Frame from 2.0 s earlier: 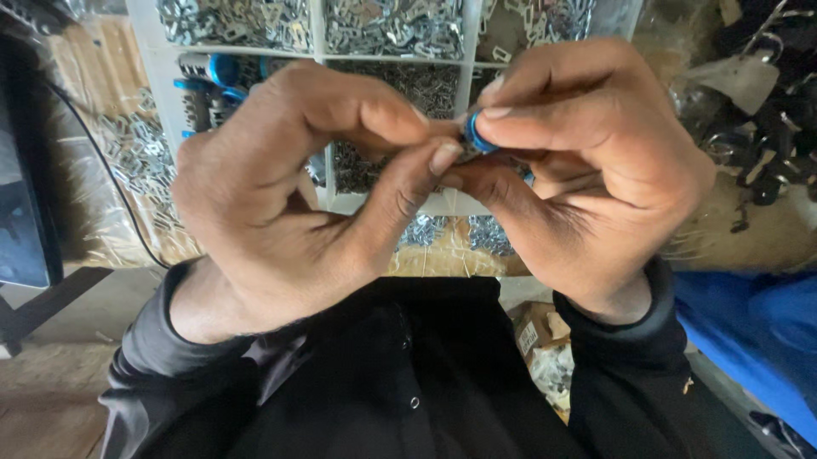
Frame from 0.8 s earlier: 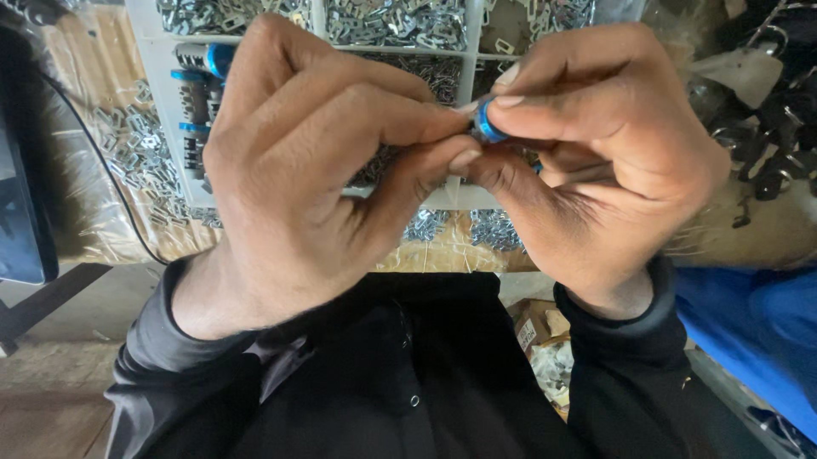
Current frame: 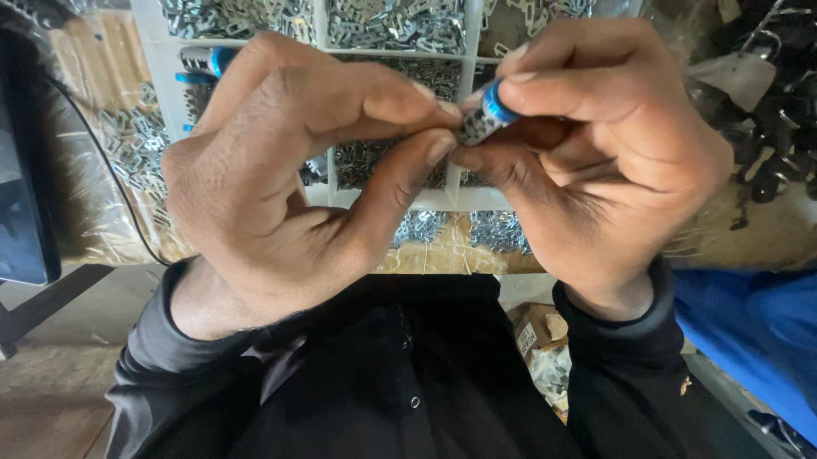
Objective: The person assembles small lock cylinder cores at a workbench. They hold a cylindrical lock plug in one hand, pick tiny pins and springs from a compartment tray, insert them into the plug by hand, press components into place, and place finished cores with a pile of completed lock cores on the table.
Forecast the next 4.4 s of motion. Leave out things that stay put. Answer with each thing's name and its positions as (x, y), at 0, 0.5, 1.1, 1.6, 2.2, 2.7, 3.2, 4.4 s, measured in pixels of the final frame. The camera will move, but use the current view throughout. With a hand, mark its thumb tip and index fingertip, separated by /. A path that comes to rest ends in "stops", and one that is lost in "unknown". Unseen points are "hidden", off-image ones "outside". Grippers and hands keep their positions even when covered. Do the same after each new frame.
grey lock plug with blue cap: (486, 113) (465, 147) (493, 108) (480, 136) (550, 232) (488, 335) (498, 321) (550, 344)
left hand: (427, 135)/(405, 115) (435, 154)/(413, 132) (414, 125)/(403, 116) (434, 166)/(408, 156) (348, 215)/(351, 197) outside outside (368, 282)/(376, 280)
right hand: (482, 140)/(522, 79) (462, 167)/(490, 115) (484, 139)/(530, 71) (465, 167)/(506, 118) (524, 261)/(577, 215) (475, 348)/(502, 326) (483, 335)/(515, 315) (522, 361)/(584, 329)

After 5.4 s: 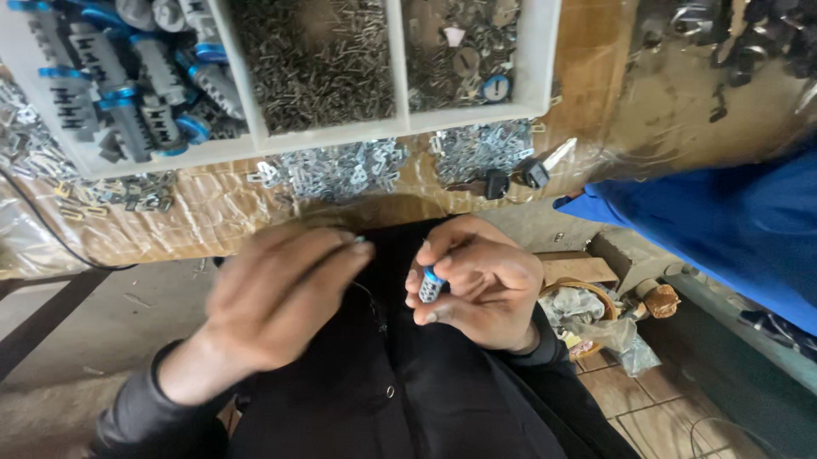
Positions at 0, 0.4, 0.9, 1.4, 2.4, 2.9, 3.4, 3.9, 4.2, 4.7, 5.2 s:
grey lock plug with blue cap: (430, 284) (395, 271) (368, 285) (335, 302) (361, 265) (353, 283) (344, 303) (428, 274) (407, 290) (336, 316) (396, 274)
black-headed keys on a ring: hidden hidden hidden hidden hidden hidden (190, 277) hidden hidden hidden (262, 293)
left hand: (350, 242)/(357, 237) (372, 280)/(364, 269) (300, 334)/(294, 315) (224, 246)/(179, 197) (335, 281)/(317, 278) (292, 326)/(279, 304) (238, 268)/(238, 242) (389, 289)/(391, 284) (387, 297)/(386, 289) (316, 325)/(298, 298) (320, 293)/(322, 284)
right hand: (422, 311)/(442, 263) (392, 298)/(397, 256) (327, 348)/(304, 309) (346, 326)/(329, 275) (363, 298)/(364, 252) (311, 341)/(297, 300) (354, 328)/(345, 282) (426, 301)/(434, 254) (413, 312)/(413, 267) (350, 352)/(338, 299) (397, 304)/(405, 250)

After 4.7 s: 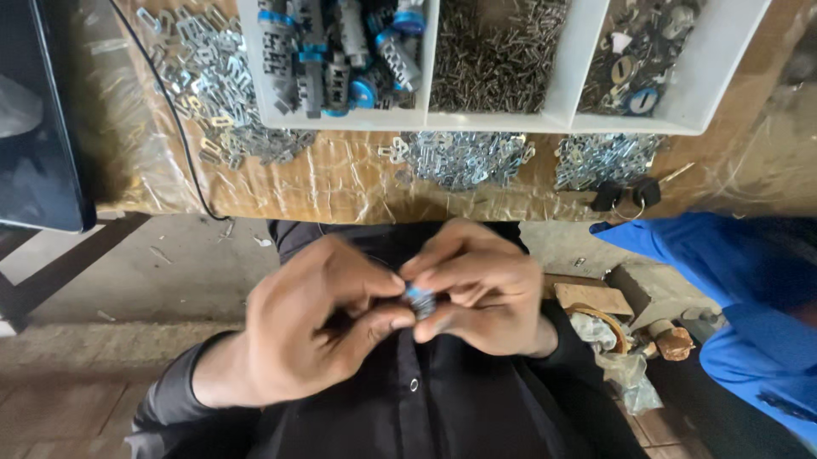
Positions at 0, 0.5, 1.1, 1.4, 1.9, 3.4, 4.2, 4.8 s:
grey lock plug with blue cap: (419, 300) (480, 268) (447, 278) (468, 292) (553, 291) (447, 282) (466, 269) (467, 301)
black-headed keys on a ring: hidden (359, 264) hidden hidden hidden (328, 249) hidden hidden
left hand: (392, 305)/(383, 275) (405, 274)/(420, 266) (449, 301)/(468, 289) (456, 287)/(469, 242) (488, 232)/(515, 190) (398, 245)/(393, 202) (411, 286)/(422, 283) (481, 323)/(502, 310)
right hand: (426, 337)/(426, 283) (476, 298)/(496, 247) (469, 305)/(475, 268) (482, 330)/(495, 286) (547, 321)/(572, 284) (449, 312)/(451, 264) (469, 297)/(476, 250) (491, 317)/(493, 280)

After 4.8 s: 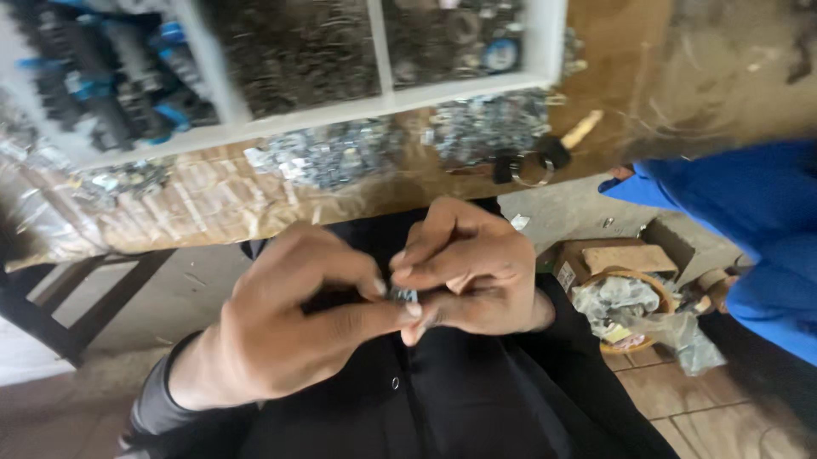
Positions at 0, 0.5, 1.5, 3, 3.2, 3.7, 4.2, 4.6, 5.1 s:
grey lock plug with blue cap: (403, 295) (439, 287) (375, 259) outside outside outside hidden hidden hidden
left hand: (396, 318)/(404, 304) (458, 308)/(470, 299) (318, 302)/(308, 274) (290, 63)/(263, 27) outside (333, 24)/outside (341, 1)/outside (337, 5)/outside (325, 7)/outside
right hand: (416, 309)/(411, 271) (463, 318)/(453, 270) (406, 250)/(395, 217) outside outside outside outside outside outside

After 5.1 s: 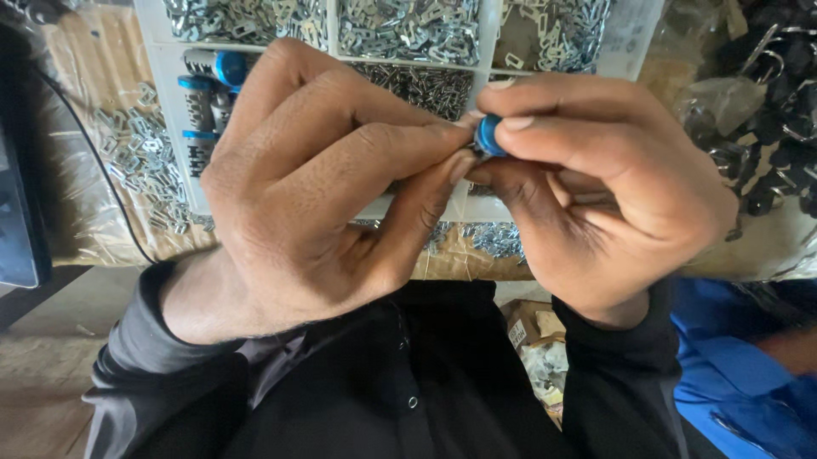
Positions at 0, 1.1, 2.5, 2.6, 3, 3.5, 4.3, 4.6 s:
grey lock plug with blue cap: (485, 136) (488, 142) (490, 141) (486, 143) (491, 130) (526, 118) (490, 149) (488, 145)
left hand: (445, 157)/(437, 146) (438, 157)/(423, 153) (441, 145)/(394, 124) (441, 146)/(399, 129) (443, 150)/(422, 117) (403, 139)/(421, 113) (452, 154)/(411, 136) (471, 159)/(417, 124)
right hand: (495, 145)/(514, 121) (498, 146)/(517, 109) (493, 150)/(519, 104) (494, 149)/(519, 111) (488, 150)/(517, 93) (541, 127)/(558, 73) (474, 178)/(509, 116) (472, 181)/(504, 117)

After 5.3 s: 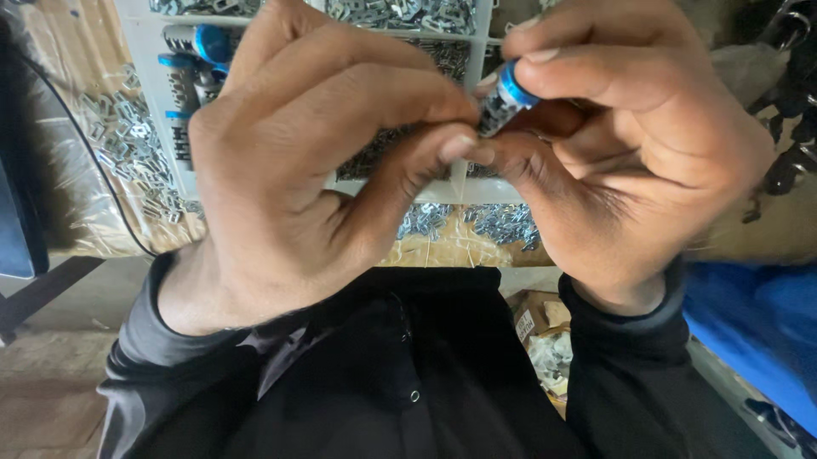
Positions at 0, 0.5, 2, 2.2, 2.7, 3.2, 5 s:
grey lock plug with blue cap: (504, 98) (492, 124) (509, 88) (518, 80) (511, 99) (492, 128) (513, 316)
left hand: (446, 134)/(426, 114) (438, 136)/(403, 119) (450, 98)/(448, 67) (422, 92)/(408, 88) (416, 140)/(427, 109) (417, 142)/(413, 126) unknown
right hand: (489, 131)/(534, 49) (465, 155)/(518, 99) (493, 126)/(541, 52) (497, 133)/(558, 51) (499, 120)/(547, 61) (469, 155)/(518, 111) (497, 338)/(538, 313)

